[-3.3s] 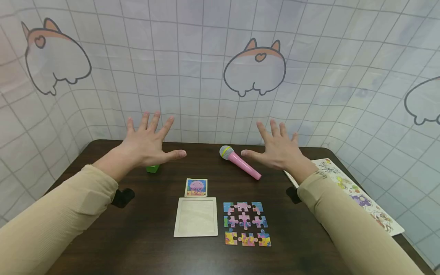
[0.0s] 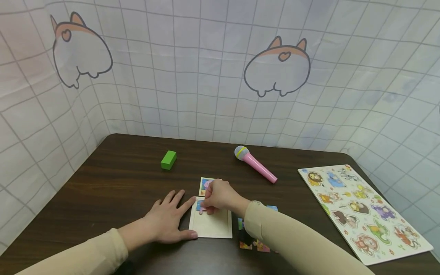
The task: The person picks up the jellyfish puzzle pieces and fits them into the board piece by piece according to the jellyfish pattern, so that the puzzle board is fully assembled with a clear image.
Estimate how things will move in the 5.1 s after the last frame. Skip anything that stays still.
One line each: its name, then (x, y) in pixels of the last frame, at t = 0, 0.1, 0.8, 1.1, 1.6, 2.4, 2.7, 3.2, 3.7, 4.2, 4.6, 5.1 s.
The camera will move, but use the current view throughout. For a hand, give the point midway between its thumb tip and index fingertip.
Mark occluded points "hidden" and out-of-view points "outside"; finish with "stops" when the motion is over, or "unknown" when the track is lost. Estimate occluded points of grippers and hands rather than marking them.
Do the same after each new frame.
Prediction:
pink jellyfish head puzzle piece: (257, 209) (257, 209) (257, 209) (257, 209) (257, 209) (257, 209) (257, 209) (255, 208) (247, 202) (211, 205) stops
right hand: (204, 202) (204, 202) (205, 204) (206, 205) (206, 206) (245, 196) (257, 205) (256, 206) (246, 199) (214, 201) stops

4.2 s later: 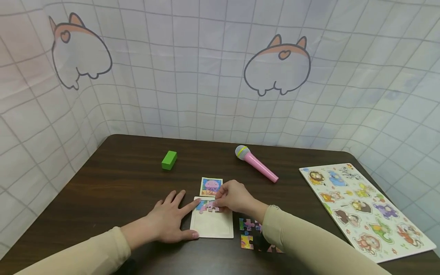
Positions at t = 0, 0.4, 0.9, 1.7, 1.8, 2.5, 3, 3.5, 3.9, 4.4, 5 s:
right hand: (215, 201) (214, 202) (214, 203) (214, 202) (215, 203) (214, 212) (211, 211) (209, 211) (208, 212) (210, 214) (218, 215)

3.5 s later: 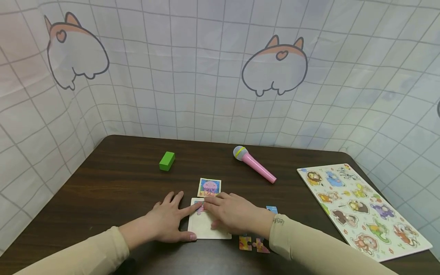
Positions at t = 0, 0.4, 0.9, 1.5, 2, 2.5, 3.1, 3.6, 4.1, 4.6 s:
blue corner puzzle piece with pink tab: (272, 209) (272, 209) (272, 209) (272, 209) (272, 209) (272, 209) (272, 211) (264, 204) (238, 201) (222, 207)
right hand: (207, 212) (206, 213) (208, 215) (216, 216) (217, 212) (258, 199) (267, 209) (261, 202) (236, 196) (223, 202)

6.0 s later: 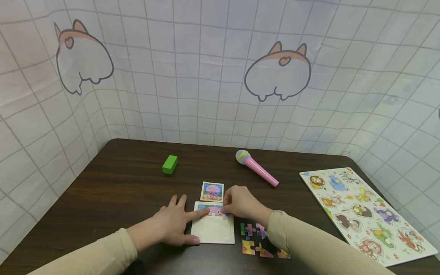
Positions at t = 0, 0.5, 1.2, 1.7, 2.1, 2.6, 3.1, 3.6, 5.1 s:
green, blue and pink edge puzzle piece: (247, 229) (247, 229) (247, 229) (247, 229) (247, 229) (246, 229) (245, 228) (238, 221) (202, 221)
right hand: (223, 208) (225, 216) (223, 217) (222, 217) (241, 205) (246, 223) (245, 225) (238, 216) (207, 214)

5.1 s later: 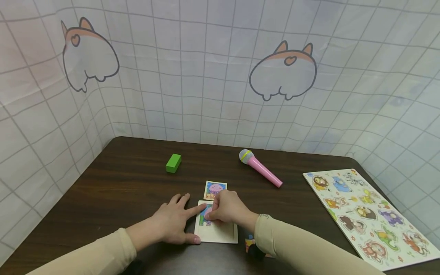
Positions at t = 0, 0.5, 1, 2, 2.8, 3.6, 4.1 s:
pink jellyfish tentacle puzzle piece: hidden hidden hidden (265, 229) (261, 220) (225, 218) (217, 220)
right hand: (210, 214) (211, 214) (217, 211) (261, 224) (256, 213) (226, 210) (218, 214)

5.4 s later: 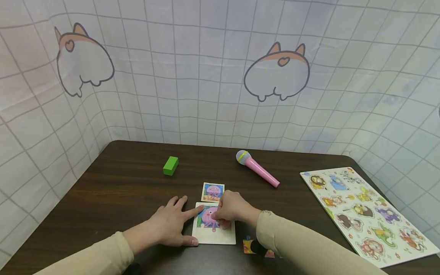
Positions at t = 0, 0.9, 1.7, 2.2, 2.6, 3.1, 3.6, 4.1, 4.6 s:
pink and blue edge puzzle piece: hidden hidden hidden hidden (280, 232) (280, 231) (278, 228) (266, 221) (241, 215)
right hand: (215, 216) (218, 224) (222, 223) (228, 212) (262, 210) (279, 222) (277, 225) (265, 216) (241, 211)

